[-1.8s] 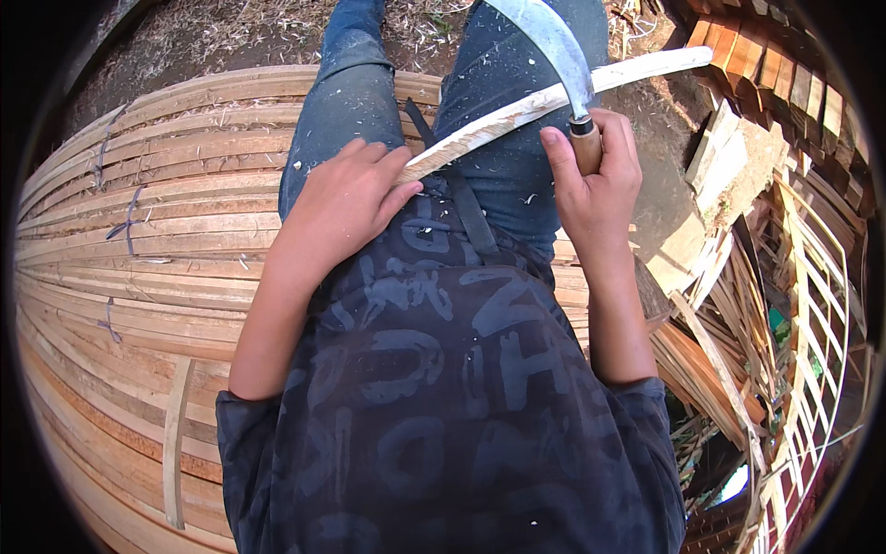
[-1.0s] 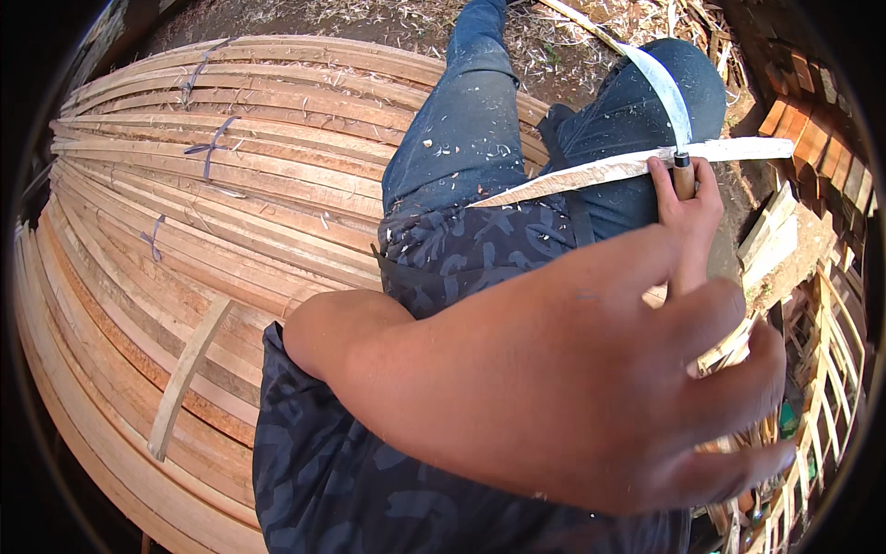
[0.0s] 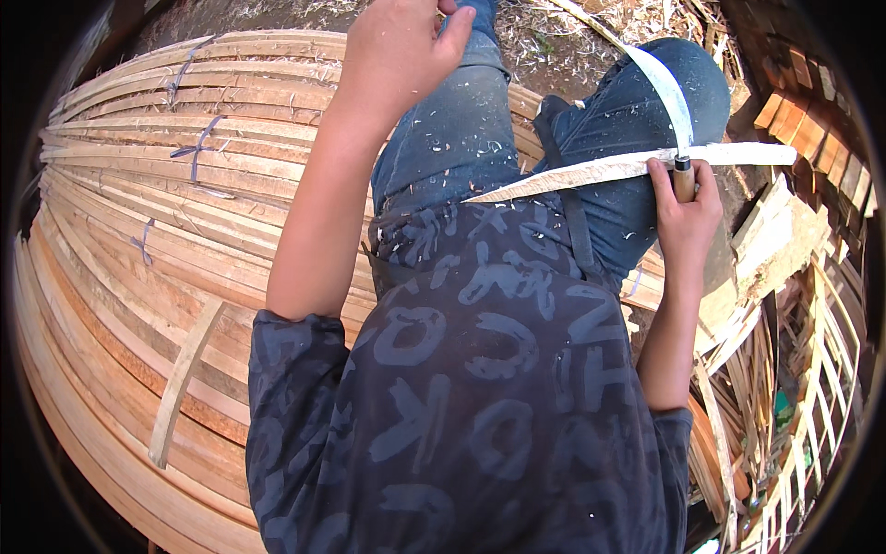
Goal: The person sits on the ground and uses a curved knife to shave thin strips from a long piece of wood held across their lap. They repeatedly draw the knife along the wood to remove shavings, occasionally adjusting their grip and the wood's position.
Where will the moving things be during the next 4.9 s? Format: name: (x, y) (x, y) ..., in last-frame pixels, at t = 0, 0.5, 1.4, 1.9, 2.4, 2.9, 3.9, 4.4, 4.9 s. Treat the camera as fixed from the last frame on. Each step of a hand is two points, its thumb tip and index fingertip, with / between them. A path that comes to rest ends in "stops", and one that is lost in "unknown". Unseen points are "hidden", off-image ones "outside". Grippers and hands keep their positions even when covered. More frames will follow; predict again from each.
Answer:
curved knife with wooden handle: (677, 114) (678, 113) (681, 117) (692, 117) (689, 138) (686, 158) (738, 191) (703, 182) (774, 208)
long pale tapered wood strip: (634, 163) (637, 163) (637, 167) (636, 166) (556, 176) (650, 172) (667, 159) (668, 155) (661, 151)
left hand: (466, 49)/(470, 6) (411, 65)/(415, 31) (408, 57)/(413, 40) (658, 30)/(622, 13) (788, 258)/(787, 208) (793, 196)/(776, 147) (566, 172)/(527, 202) (555, 175)/(517, 203) (540, 170)/(499, 194)
right hand: (654, 160)/(676, 171) (654, 161)/(676, 173) (659, 164)/(679, 177) (666, 158)/(681, 162) (686, 164)/(701, 155) (659, 171)/(680, 172) (719, 220)/(718, 230) (698, 214)/(706, 227) (755, 234)/(747, 255)

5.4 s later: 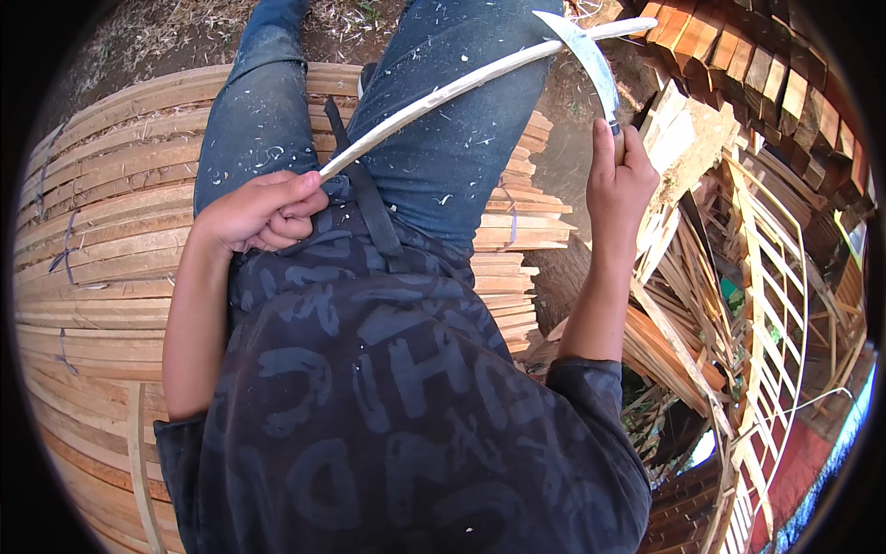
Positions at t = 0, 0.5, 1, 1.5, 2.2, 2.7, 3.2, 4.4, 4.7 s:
curved knife with wooden handle: (604, 86) (719, 126) (624, 87) (594, 98) (623, 103) (668, 92) (677, 101) (726, 145) (613, 108)
left hand: (315, 167)/(279, 210) (312, 172)/(274, 213) (313, 173)/(277, 214) (327, 191)/(303, 228) (331, 190)/(307, 222) (327, 191)/(300, 224) (310, 178)/(272, 217) (318, 164)/(278, 206) (325, 158)/(286, 205)
right hand: (598, 123)/(610, 152) (694, 152)/(679, 180) (609, 120)/(617, 149) (590, 141)/(604, 170) (608, 145)/(620, 174) (634, 130)/(640, 163) (664, 142)/(651, 171) (703, 166)/(685, 193) (581, 152)/(587, 154)

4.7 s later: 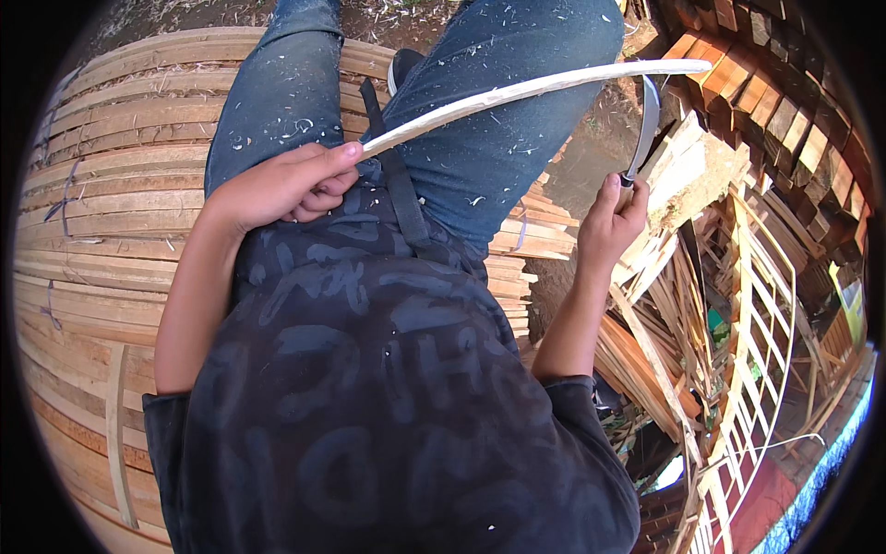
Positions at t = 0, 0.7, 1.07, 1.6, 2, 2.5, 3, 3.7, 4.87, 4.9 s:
curved knife with wooden handle: (647, 138) (508, 141) (589, 122) (550, 117) (602, 120) (543, 140) (567, 152) (562, 141) (735, 159) (744, 167)
long pale tapered wood strip: (526, 89) (532, 92) (534, 91) (542, 89) (538, 91) (544, 97) (545, 102) (552, 96) (536, 96) (533, 94)
left hand: (364, 141)/(313, 184) (422, 175)/(362, 195) (422, 161)/(371, 197) (423, 161)/(368, 201) (418, 163)/(372, 198) (392, 168)/(373, 159) (395, 170)/(376, 162) (396, 166)/(372, 166) (393, 167)/(358, 191) (395, 167)/(358, 191)
right hand: (609, 176)/(613, 177) (507, 187)/(527, 188) (583, 167)/(592, 184) (551, 163)/(568, 182) (603, 163)/(612, 191) (555, 182)/(576, 206) (560, 194)/(578, 213) (570, 187)/(583, 207) (720, 183)/(701, 207) (723, 188)/(702, 210)

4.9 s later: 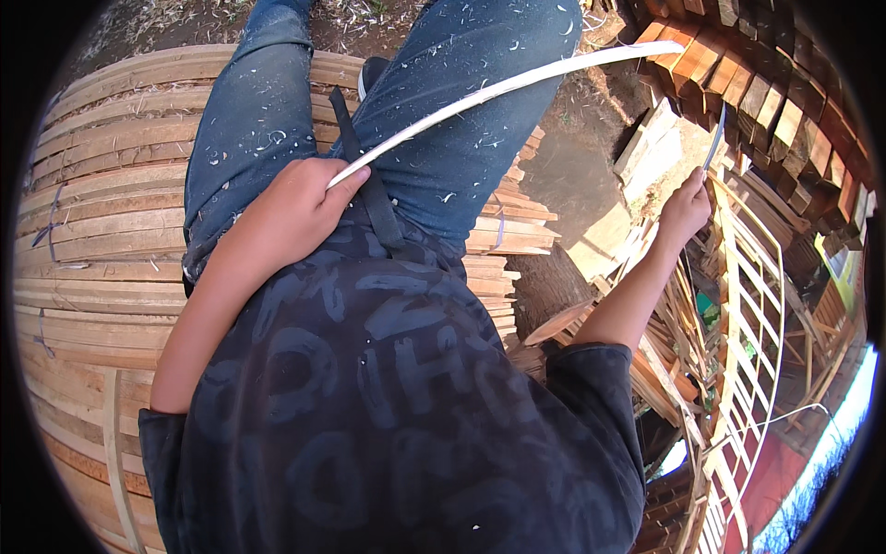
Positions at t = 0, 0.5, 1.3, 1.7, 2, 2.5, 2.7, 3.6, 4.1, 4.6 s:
curved knife with wooden handle: (714, 145) (573, 93) (521, 98) (538, 107) (598, 103) (669, 89) (661, 80) (603, 111) (590, 112) (652, 110)
long pale tapered wood strip: (498, 89) (491, 79) (486, 75) (486, 69) (495, 62) (500, 63) (498, 68) (478, 76) stops
left hand: (368, 169)/(334, 195) (369, 160)/(323, 197) (357, 141)/(318, 183) (354, 118)/(330, 170) (354, 128)/(318, 176) (351, 138)/(312, 173) (351, 139)/(309, 172) (316, 129)/(279, 144) (312, 131)/(287, 137) (312, 129)/(287, 139)
right hand: (695, 168)/(676, 192) (568, 130)/(589, 158) (521, 136)/(532, 146) (532, 147)/(539, 156) (581, 145)/(572, 162) (635, 123)/(632, 136) (645, 133)/(649, 126) (612, 165)/(592, 145) (603, 166)/(587, 146) (637, 163)/(611, 134)

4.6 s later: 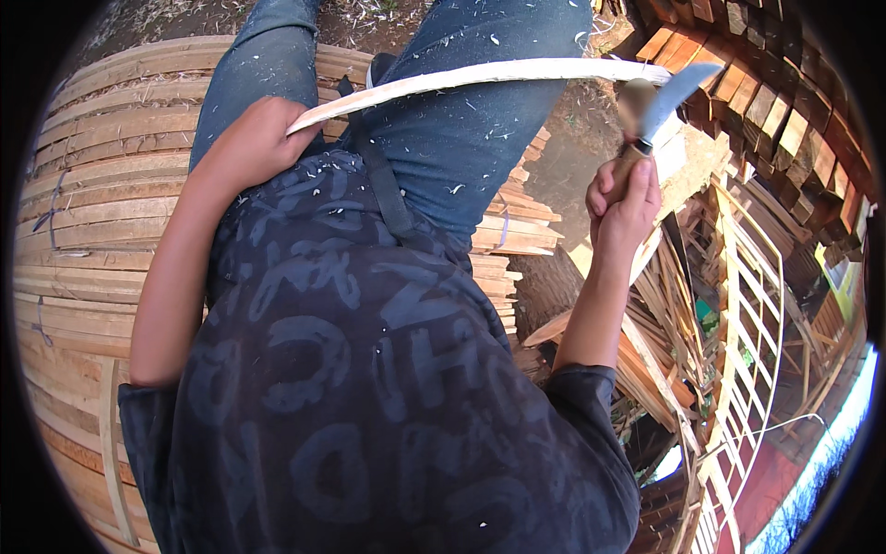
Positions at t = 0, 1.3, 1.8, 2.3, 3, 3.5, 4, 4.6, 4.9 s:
curved knife with wooden handle: (659, 111) (527, 129) (563, 122) (576, 126) (671, 135) (614, 119) (629, 124) (667, 146) (592, 122)
long pale tapered wood strip: (482, 72) (476, 78) (479, 83) (480, 82) (484, 79) (480, 80) (482, 82) (485, 93) (484, 90)
right hand: (643, 163)/(618, 135) (555, 186)/(545, 164) (576, 176)/(567, 154) (586, 177)/(574, 154) (622, 167)/(611, 147) (585, 172)/(572, 150) (609, 174)/(595, 156) (616, 178)/(602, 155) (566, 183)/(557, 157)

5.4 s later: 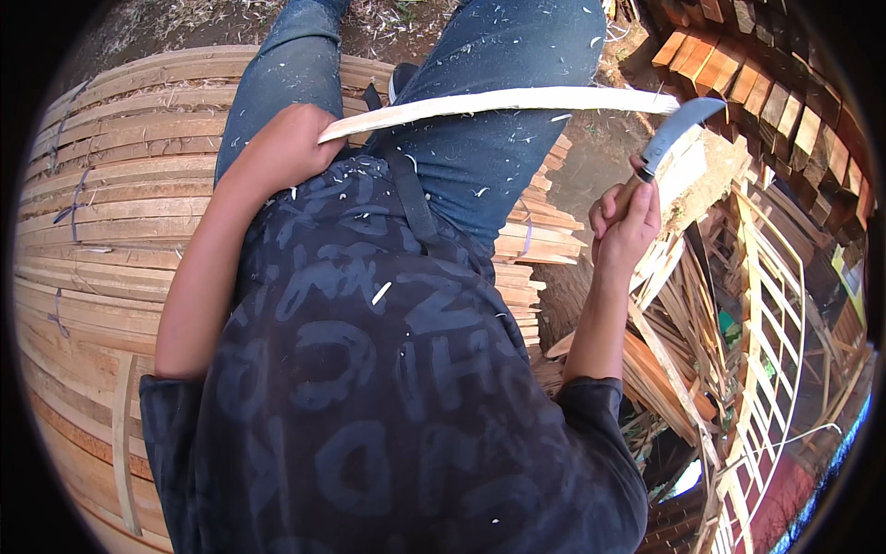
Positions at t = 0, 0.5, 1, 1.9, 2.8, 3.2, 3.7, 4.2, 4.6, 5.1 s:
curved knife with wooden handle: (660, 143) (643, 136) (672, 151) (563, 153) (570, 149) (657, 157) (681, 152) (682, 152) (623, 136) (613, 140)
right hand: (628, 186)/(619, 160) (592, 185)/(584, 163) (610, 189)/(599, 166) (573, 207)/(560, 184) (584, 205)/(575, 182) (620, 197)/(601, 176) (636, 182)/(618, 163) (640, 180)/(620, 159) (636, 185)/(608, 170) (613, 189)/(599, 172)

